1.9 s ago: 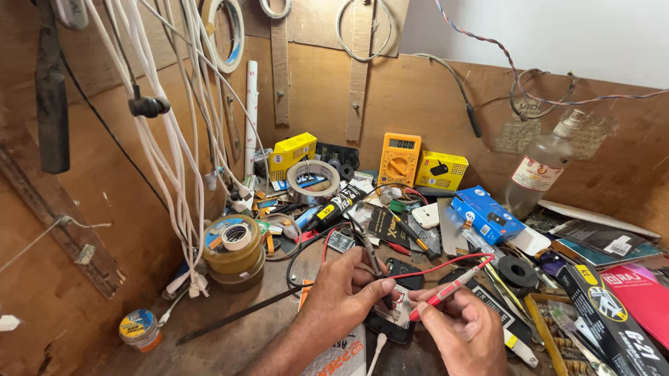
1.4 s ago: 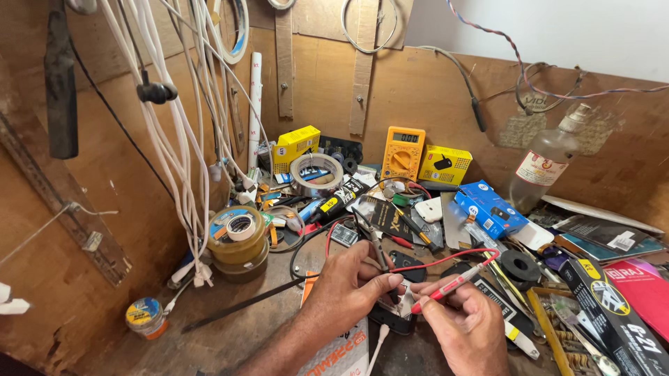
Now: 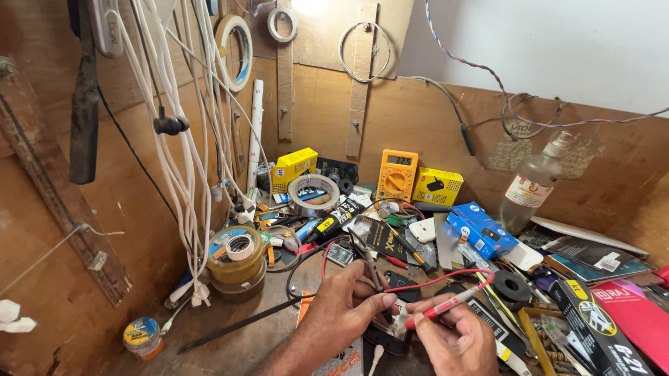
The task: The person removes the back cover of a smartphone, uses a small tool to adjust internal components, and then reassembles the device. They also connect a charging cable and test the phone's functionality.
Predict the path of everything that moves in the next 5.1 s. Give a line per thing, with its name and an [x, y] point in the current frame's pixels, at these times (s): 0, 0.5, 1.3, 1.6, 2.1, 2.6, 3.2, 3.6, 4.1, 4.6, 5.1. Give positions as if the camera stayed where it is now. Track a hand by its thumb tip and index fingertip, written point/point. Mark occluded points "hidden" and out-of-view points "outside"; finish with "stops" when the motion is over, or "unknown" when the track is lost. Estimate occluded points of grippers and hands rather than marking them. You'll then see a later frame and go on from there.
white smartphone with open black back: [391, 327] [404, 336] [404, 336] [404, 336] [404, 336] [404, 336] [404, 336] [404, 336] [404, 336] [404, 336] [412, 320]
red multimeter probe: [444, 306] [393, 282] [333, 249] [339, 256] [338, 254] [322, 245] stops
black multimeter probe: [372, 269] [384, 277] [311, 239] [322, 255] [315, 253] [308, 251] stops
black Samsung phone battery: [489, 321] [489, 321] [489, 321] [489, 321] [489, 321] [489, 321] [489, 321] [479, 316] [467, 311] [480, 307] [486, 319]
white and yellow blade case: [509, 358] [509, 358] [509, 358] [490, 341] [474, 342] [519, 357] [540, 347] [546, 351] [518, 354] hidden hidden
left hand: [390, 298]/[379, 291] [406, 307]/[398, 300] [331, 255]/[291, 227] [335, 254]/[294, 218] [338, 263]/[327, 237] [387, 277]/[390, 262] [500, 342]/[455, 299] [494, 326]/[465, 300] [454, 292]/[439, 288] [461, 298]/[454, 291] [420, 329]/[373, 273]
right hand: [421, 317]/[417, 312] [401, 316]/[399, 301] [461, 304]/[464, 296] [474, 330]/[494, 314] [466, 332]/[488, 325] [495, 323]/[512, 323] [509, 331]/[523, 328] [511, 328]/[526, 328] [499, 330]/[509, 329] [490, 320]/[501, 313] [497, 324]/[503, 318]

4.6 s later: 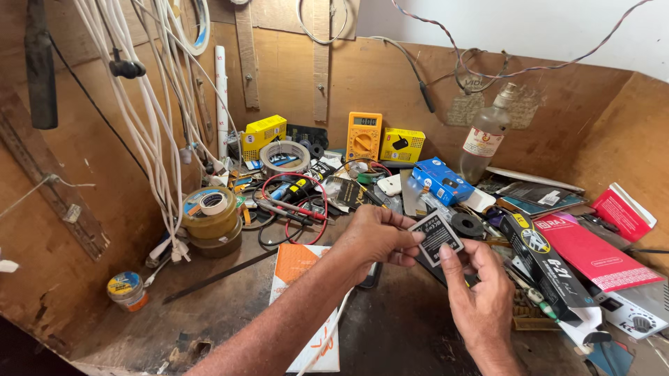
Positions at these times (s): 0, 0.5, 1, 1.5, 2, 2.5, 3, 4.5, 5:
white smartphone with open black back: [371, 275] [373, 250] [378, 234] [341, 216] [337, 216] [335, 216] stops
black Samsung phone battery: [435, 238] [441, 248] [444, 255] [446, 246] [415, 251] [400, 265] [407, 226] [349, 226] [348, 229]
white charging cable: [348, 295] [348, 295] [352, 271] [340, 259] [334, 260] [333, 261] [329, 261] stops
left hand: [421, 237]/[416, 233] [387, 269]/[344, 226] [379, 230]/[377, 231] [324, 198]/[363, 202] [328, 200]/[361, 201] [327, 200]/[359, 201] [329, 198]/[359, 196] [330, 200]/[351, 199] [331, 201]/[350, 196]
right hand: [445, 250]/[455, 246] [451, 255]/[457, 250] [457, 256]/[455, 251] [454, 253]/[452, 238] [412, 254]/[414, 239] [393, 271]/[396, 257] [390, 233]/[401, 214] [349, 216]/[347, 204] [349, 220]/[349, 206]

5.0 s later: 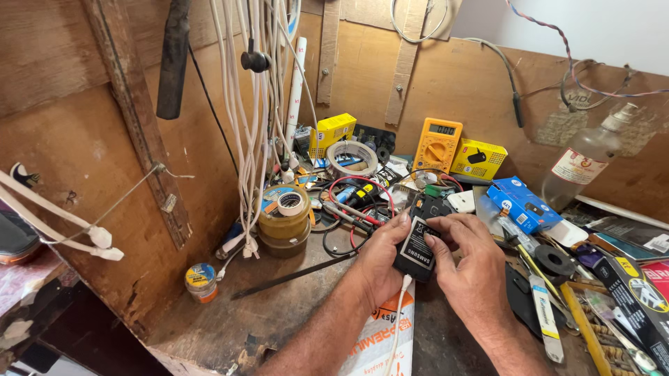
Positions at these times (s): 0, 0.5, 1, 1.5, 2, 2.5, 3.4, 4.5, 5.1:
white smartphone with open black back: [423, 235] [420, 231] [423, 229] [423, 227] [423, 231] [425, 243] [421, 248] [433, 254] [429, 255]
black Samsung phone battery: [420, 245] [415, 237] [424, 236] [423, 237] [423, 238] [426, 242] [420, 244] [427, 259] [425, 261]
white charging cable: [406, 283] [408, 281] [408, 300] [412, 322] [410, 283] [408, 288] [408, 290] [403, 294] [400, 295]
left hand: [405, 213]/[427, 211] [404, 213]/[422, 212] [404, 211]/[424, 208] [417, 216]/[429, 201] [421, 222]/[421, 200] [428, 231]/[423, 198] [426, 237]/[424, 205] [432, 221]/[437, 225] [430, 221]/[435, 227]
right hand: [430, 239]/[432, 223] [425, 248]/[425, 225] [400, 267]/[431, 231] [417, 264]/[434, 237] [422, 260]/[434, 235] [429, 239]/[443, 208] [425, 242]/[429, 212] [450, 229]/[459, 212] [447, 230]/[457, 213]

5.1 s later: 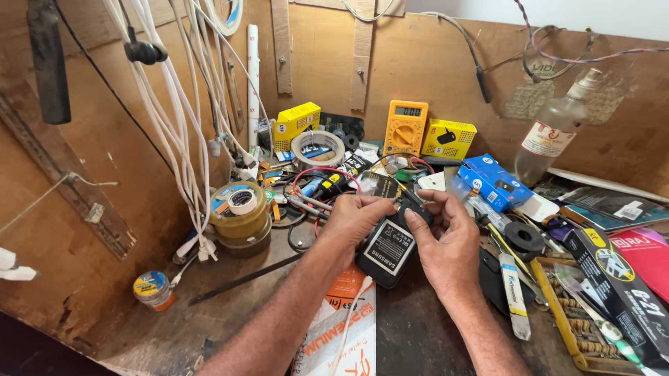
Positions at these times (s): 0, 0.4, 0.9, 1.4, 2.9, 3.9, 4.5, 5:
white smartphone with open black back: [393, 241] [393, 241] [394, 240] [396, 236] [386, 227] [381, 217] [393, 217] [394, 215]
black Samsung phone battery: [389, 248] [389, 247] [390, 246] [392, 242] [384, 233] hidden hidden hidden
white charging cable: [366, 285] [365, 285] [366, 285] [371, 282] [366, 276] [385, 271] [399, 268] [396, 267]
left hand: [393, 206]/[399, 212] [394, 207]/[398, 211] [397, 210]/[401, 212] [399, 237]/[415, 216] [370, 201]/[404, 207] [386, 205]/[389, 199] [387, 229]/[384, 191] [386, 229]/[375, 184]
right hand: [408, 214]/[418, 195] [408, 215]/[419, 195] [409, 213]/[420, 193] [417, 209]/[430, 189] [391, 229]/[411, 195] [385, 237]/[397, 220] [412, 231]/[411, 228] [416, 231]/[409, 226]

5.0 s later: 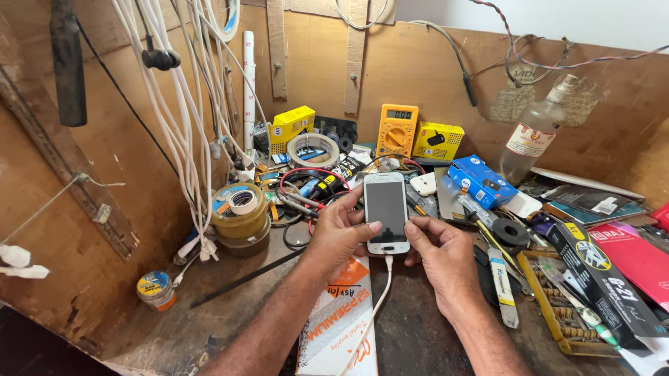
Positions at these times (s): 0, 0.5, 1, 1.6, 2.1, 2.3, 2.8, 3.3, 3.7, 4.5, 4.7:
white smartphone with open black back: [386, 213] [380, 208] [380, 209] [381, 210] [381, 210] [375, 206] [367, 205] [384, 215] [381, 216] stops
white charging cable: [389, 263] [386, 256] [386, 258] [387, 258] [387, 258] [387, 253] [377, 254] [383, 265] stops
left hand: [379, 226]/[368, 184] [373, 221]/[364, 183] [375, 222]/[364, 182] [374, 223]/[363, 183] [374, 222]/[363, 184] [371, 220]/[365, 186] [364, 211]/[363, 191] [377, 221]/[368, 186] [372, 221]/[362, 180] stops
right hand: [407, 228]/[401, 224] [393, 245]/[393, 224] [390, 247]/[391, 228] [390, 247]/[392, 226] [390, 245]/[392, 226] [393, 234]/[394, 218] [392, 230]/[391, 214] [397, 229]/[403, 200] [392, 229]/[403, 197] stops

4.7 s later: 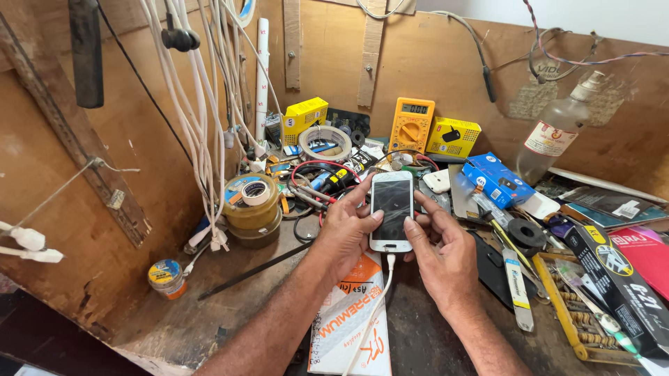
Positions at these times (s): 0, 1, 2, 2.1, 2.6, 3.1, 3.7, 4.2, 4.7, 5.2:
white smartphone with open black back: [392, 211] [392, 212] [390, 211] [391, 211] [391, 212] [390, 212] [395, 215] [395, 213] [364, 204] [382, 212]
black Samsung phone battery: hidden hidden hidden hidden hidden hidden hidden hidden [364, 208] [380, 220]
white charging cable: [391, 262] [391, 262] [390, 262] [390, 262] [390, 264] [390, 261] [392, 265] [391, 264] [357, 249] [367, 263]
left hand: [382, 215]/[375, 175] [382, 216]/[375, 176] [381, 216]/[374, 176] [382, 216]/[374, 176] [382, 216]/[376, 175] [381, 216]/[378, 179] [382, 214]/[383, 183] [380, 211]/[380, 181] [346, 171]/[382, 190] [358, 183]/[396, 197]
right hand: [407, 224]/[413, 194] [406, 225]/[412, 195] [406, 224]/[413, 195] [407, 224]/[412, 196] [406, 225]/[413, 196] [416, 217]/[412, 198] [415, 222]/[413, 207] [417, 220]/[414, 205] [418, 216]/[412, 206] [403, 222]/[401, 205]

